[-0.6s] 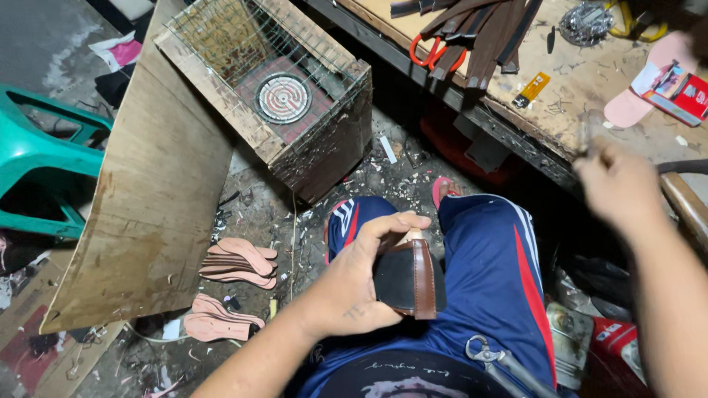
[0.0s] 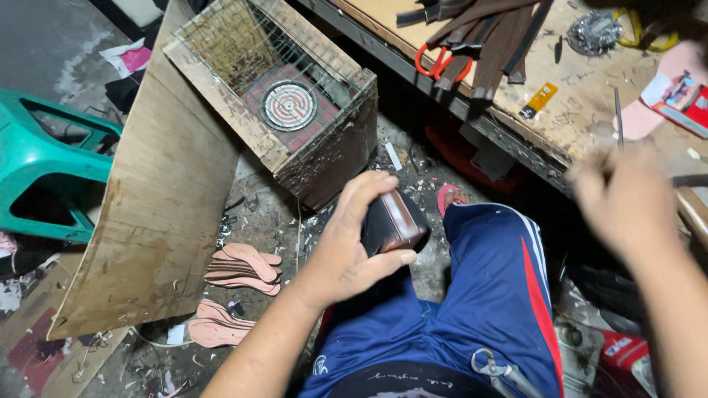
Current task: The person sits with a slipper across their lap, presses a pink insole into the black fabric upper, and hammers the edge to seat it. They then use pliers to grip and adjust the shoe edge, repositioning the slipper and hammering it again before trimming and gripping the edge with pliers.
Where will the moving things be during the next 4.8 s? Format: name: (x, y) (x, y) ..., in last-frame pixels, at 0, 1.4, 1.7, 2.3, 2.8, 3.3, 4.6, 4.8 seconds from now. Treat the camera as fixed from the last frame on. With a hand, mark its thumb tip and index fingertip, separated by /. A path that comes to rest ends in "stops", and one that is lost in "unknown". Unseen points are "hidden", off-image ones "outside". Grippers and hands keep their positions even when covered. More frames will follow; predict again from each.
black and brown shoe on a last: (393, 221) (452, 304) (440, 265) (404, 205) (435, 204) (433, 251) (499, 262) (502, 264)
gray-handled pliers: (503, 374) (516, 372) (509, 332) (448, 213) (468, 216) (518, 353) (530, 358) (530, 358)
thin metal rod tool: (618, 119) (618, 119) (618, 119) (618, 119) (618, 119) (618, 119) (524, 314) (525, 313)
left hand: (405, 258)/(390, 184) (455, 322)/(463, 263) (435, 291)/(450, 226) (411, 206)/(413, 149) (447, 199)/(458, 158) (506, 284)/(510, 253) (500, 267)/(498, 258) (503, 264)/(497, 262)
right hand: (577, 186)/(592, 187) outside/(481, 353) (482, 341)/(470, 312) (431, 231)/(449, 203) (449, 227)/(466, 205) (500, 375)/(499, 347) (526, 354)/(506, 325) (516, 342)/(495, 316)

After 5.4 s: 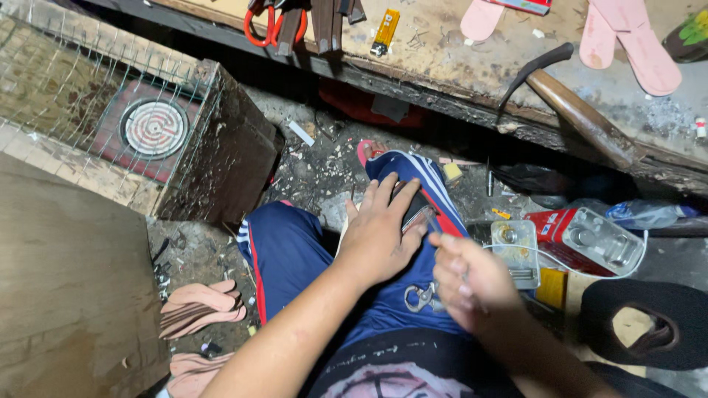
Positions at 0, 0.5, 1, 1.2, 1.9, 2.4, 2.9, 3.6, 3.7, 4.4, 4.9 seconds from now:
black and brown shoe on a last: (405, 212) (392, 220) (272, 232) (238, 238) (256, 258) (263, 265) (290, 265) (296, 261) (281, 249) (365, 231) (325, 233)
gray-handled pliers: (429, 297) (429, 297) (429, 297) (429, 297) (443, 292) (298, 344) (306, 353) (340, 302) (326, 288) (433, 270) (442, 271)
thin metal rod tool: (445, 249) (453, 265) (535, 40) (523, 35) stops
left hand: (422, 230)/(413, 182) (413, 208)/(405, 183) (259, 225)/(255, 162) (232, 244)/(218, 183) (283, 279)/(219, 208) (292, 279)/(219, 224) (306, 280)/(242, 221) (311, 282)/(261, 211) (306, 271)/(251, 200) (398, 213)/(398, 180) (402, 226)/(404, 195)
right hand: (450, 239)/(434, 242) (458, 260)/(442, 260) (545, 57)/(547, 45) (518, 66)/(521, 55) (437, 302)/(423, 271) (360, 332)/(333, 277) (379, 314)/(358, 265) (386, 299)/(380, 286) (365, 282)/(366, 270) (424, 246)/(407, 253) (430, 249)/(412, 258)

